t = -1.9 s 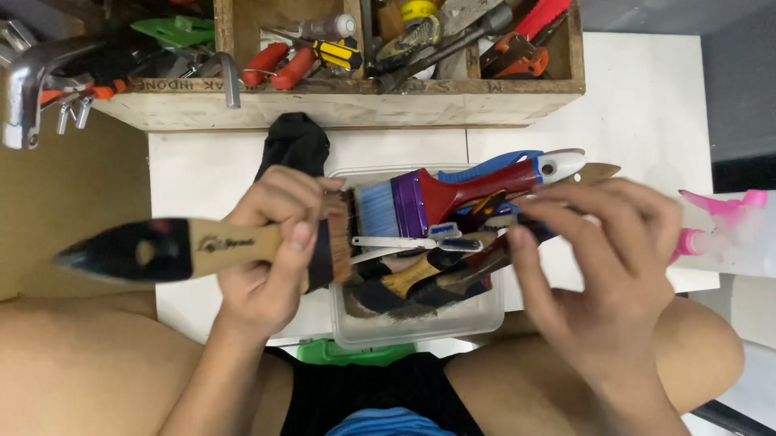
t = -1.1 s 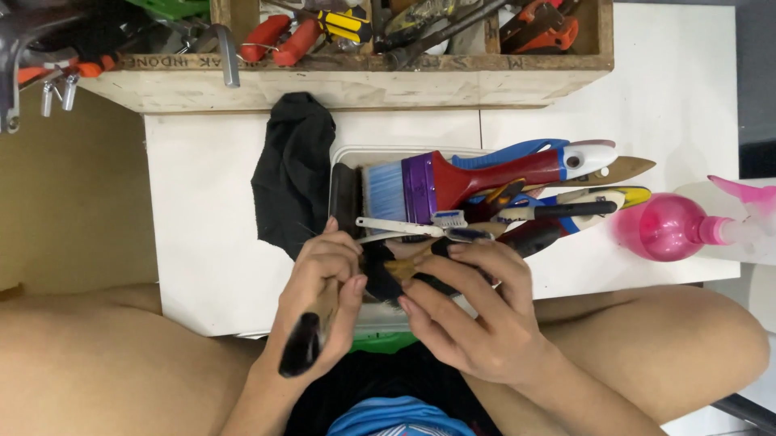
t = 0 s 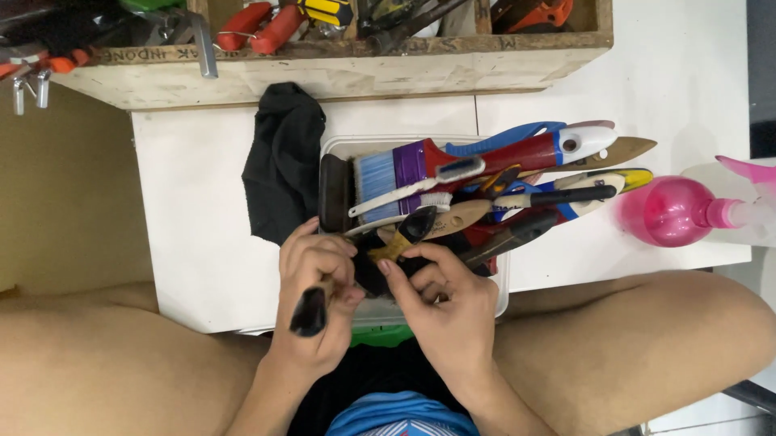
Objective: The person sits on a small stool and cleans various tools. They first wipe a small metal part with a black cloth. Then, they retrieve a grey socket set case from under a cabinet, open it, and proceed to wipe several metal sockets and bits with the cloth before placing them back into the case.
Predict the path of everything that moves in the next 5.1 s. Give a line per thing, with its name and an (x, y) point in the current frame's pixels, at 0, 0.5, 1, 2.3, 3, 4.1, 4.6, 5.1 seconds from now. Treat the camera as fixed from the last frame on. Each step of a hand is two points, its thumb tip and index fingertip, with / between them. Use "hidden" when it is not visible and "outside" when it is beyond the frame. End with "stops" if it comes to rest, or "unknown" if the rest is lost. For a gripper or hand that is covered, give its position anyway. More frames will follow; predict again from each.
wooden paintbrush with black tip: (315, 297) (309, 327) (318, 335) (317, 334) (312, 342) (306, 341) (300, 342) (306, 339)
small yellow paintbrush with black tip: (393, 245) (350, 299) (343, 304) (334, 291) (328, 306) (333, 333) stops
plain wooden-handled paintbrush: (451, 219) (451, 219) (424, 230) (360, 303) (348, 306) (359, 339) stops
dark-handled paintbrush: (491, 246) (491, 246) hidden (471, 248) (377, 287) (376, 305) (375, 301) (374, 297)
amber-handled paintbrush: (495, 183) (495, 183) (495, 183) (495, 183) (495, 183) (341, 300) (331, 300) (335, 294)
left hand: (352, 278)/(343, 284) (394, 336)/(376, 280) (389, 295)/(371, 278) (397, 277)/(383, 294) (410, 307)/(403, 262) (407, 302)/(400, 287) (408, 295)/(383, 294) (405, 289)/(380, 289)
right hand: (385, 266)/(404, 261) (368, 311)/(374, 301) (412, 260)/(442, 223) (460, 258)/(520, 234) (395, 302)/(401, 271) (401, 293)/(377, 254) (429, 202)/(504, 135) (525, 135)/(582, 84)

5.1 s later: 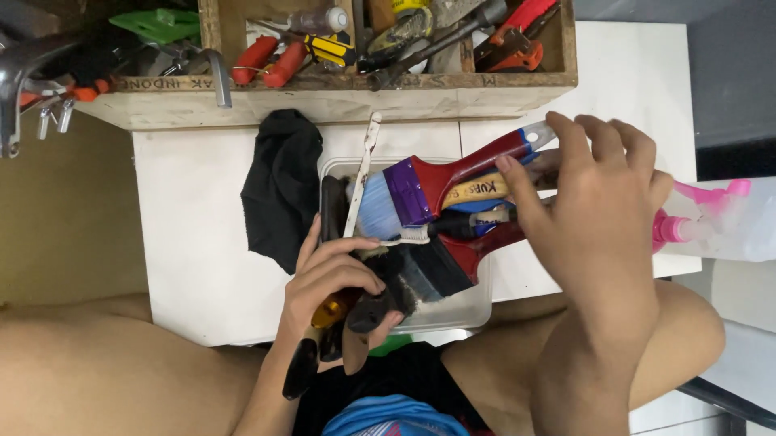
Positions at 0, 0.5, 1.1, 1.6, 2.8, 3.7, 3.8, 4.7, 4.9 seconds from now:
wooden paintbrush with black tip: (308, 349) (314, 338) (308, 328) stops
red paintbrush with blue bristles: (446, 176) (408, 225) (439, 229) (434, 225) (449, 206) stops
white toothbrush with dark bristles: (363, 176) (363, 176) (363, 176) (363, 176) (333, 160) (352, 135) (356, 141) (332, 151) (331, 153)
white toothbrush with pale bristles: (398, 240) (398, 240) (398, 240) (385, 252) (355, 164) (335, 131) (337, 137) (321, 142) (319, 144)
left hand: (400, 301)/(376, 301) (377, 281)/(341, 240) (266, 277)/(304, 265) (388, 284)/(380, 252) (370, 190)/(351, 159) (350, 157)/(350, 157) (348, 161)/(350, 155) (332, 175)/(325, 149) (332, 177)/(324, 146)
right hand: (503, 164)/(551, 122) (456, 240)/(465, 241) (463, 238)/(465, 220) (453, 229)/(456, 211) (360, 228)/(378, 177) (360, 166)/(376, 188) (361, 176)/(361, 190) (420, 305)/(420, 305) (421, 306)/(423, 307)

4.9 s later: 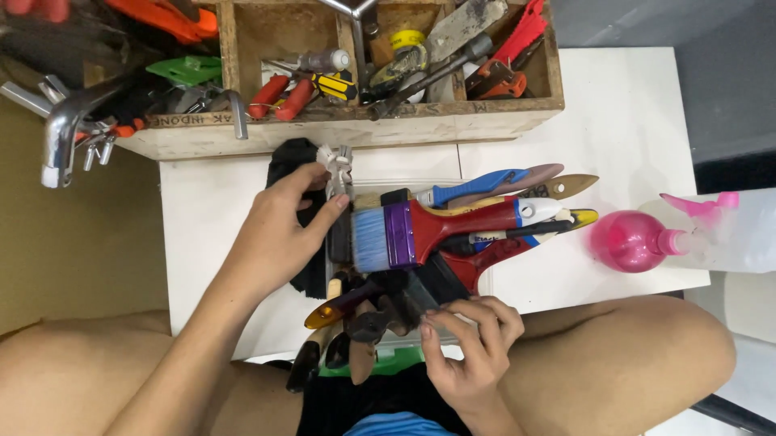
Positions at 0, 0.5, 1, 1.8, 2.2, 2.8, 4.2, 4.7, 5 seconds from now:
white toothbrush with dark bristles: (342, 176) (234, 153) stops
white toothbrush with pale bristles: (331, 168) (228, 150) stops
black cloth: (306, 216) (304, 214) (259, 300) (244, 352) (220, 358) (242, 373) (380, 232) (381, 223) (383, 201)
clear plastic tub of brushes: (409, 263) (409, 263) (372, 246) (295, 246) (267, 249) (252, 250) stops
left hand: (343, 198)/(336, 170) (299, 195)/(287, 157) (260, 304)/(260, 269) (233, 299)/(245, 296) (198, 305)/(216, 299) (268, 387)/(263, 363) (385, 279)/(361, 225) (385, 275)/(362, 227) (405, 278)/(384, 225)
right hand: (429, 318)/(430, 319) (408, 345)/(469, 304) (375, 325)/(411, 277) (309, 317)/(339, 282) (297, 320)/(315, 292) (297, 332)/(326, 279) (368, 277)/(374, 234) (377, 251)/(369, 219) (376, 236)/(384, 200)

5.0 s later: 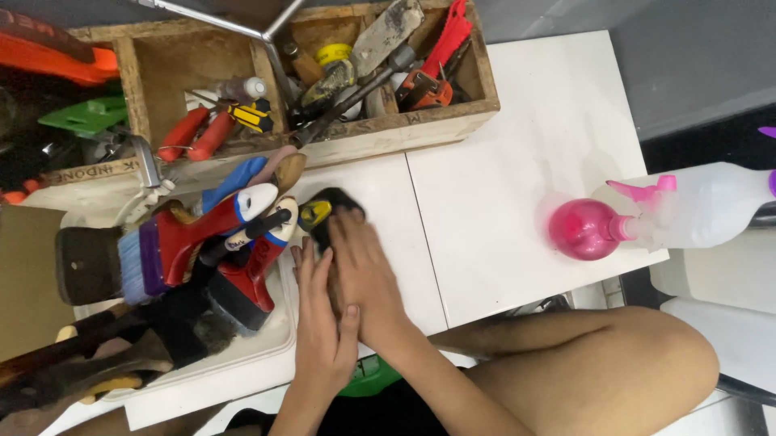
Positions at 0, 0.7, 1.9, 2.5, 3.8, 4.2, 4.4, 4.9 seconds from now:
black cloth: (333, 218) (335, 242) (340, 272) stops
grey socket set case: hidden hidden (529, 310) (529, 310) (412, 334) (394, 348) (390, 349) (370, 367)
left hand: (353, 303)/(327, 249) (376, 287)/(364, 257) (432, 355)/(444, 351) (425, 344)/(425, 332) (402, 327)/(391, 316) (404, 323)/(385, 320) (411, 335)/(384, 326) (392, 355)/(368, 341)
right hand: (327, 258)/(331, 219) (372, 306)/(379, 264) (434, 363)/(444, 341) (471, 326)/(481, 315) (425, 310)/(444, 323) (396, 301)/(410, 309) (404, 301)/(400, 305) (369, 324)/(387, 319)

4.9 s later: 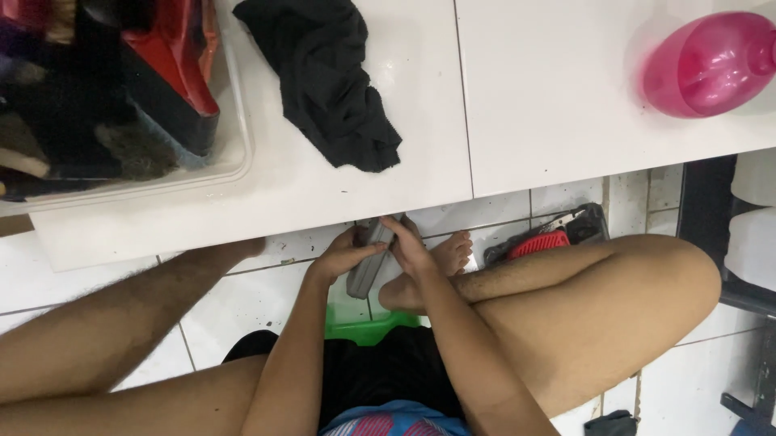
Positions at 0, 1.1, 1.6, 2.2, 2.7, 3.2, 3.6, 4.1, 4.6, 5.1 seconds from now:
grey socket set case: (370, 252) (372, 259) (363, 257) (375, 226) (378, 229) (376, 225) (372, 226) (369, 228) (368, 232) (364, 226)
left hand: (397, 240)/(370, 228) (395, 257)/(370, 239) (389, 262)/(365, 236) (385, 241)/(350, 229) (333, 231)/(316, 253) (320, 228)/(309, 230) (316, 229)/(302, 218) (326, 221)/(303, 218) (335, 221)/(294, 215) (337, 220)/(299, 203)
right hand: (373, 204)/(394, 207) (356, 237)/(389, 221) (376, 201)/(409, 196) (396, 201)/(417, 186) (427, 193)/(449, 190) (439, 203)/(447, 194) (430, 210)/(442, 200) (413, 205)/(429, 202) (390, 215)/(420, 207) (398, 214)/(420, 204)

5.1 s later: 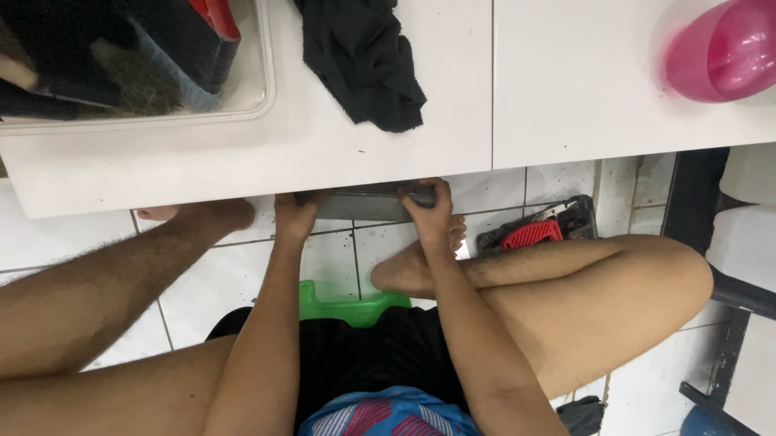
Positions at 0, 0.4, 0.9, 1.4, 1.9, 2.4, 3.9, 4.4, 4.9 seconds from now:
grey socket set case: (364, 202) (365, 200) (364, 205) (363, 200) (365, 203) (363, 207) (362, 217) (365, 212) (374, 236)
left hand: (336, 194)/(296, 175) (337, 189)/(300, 168) (328, 194)/(316, 180) (335, 197)/(325, 190) (332, 203)/(328, 195) (341, 230)/(332, 224) (292, 207)/(293, 184) (287, 201)/(285, 176) (277, 201)/(274, 177)
right hand: (399, 192)/(421, 184) (399, 199)/(411, 184) (385, 207)/(406, 190) (386, 209)/(408, 191) (390, 201)/(415, 175) (393, 228)/(404, 209) (420, 216)/(440, 190) (436, 195)/(456, 179) (465, 215)/(470, 195)

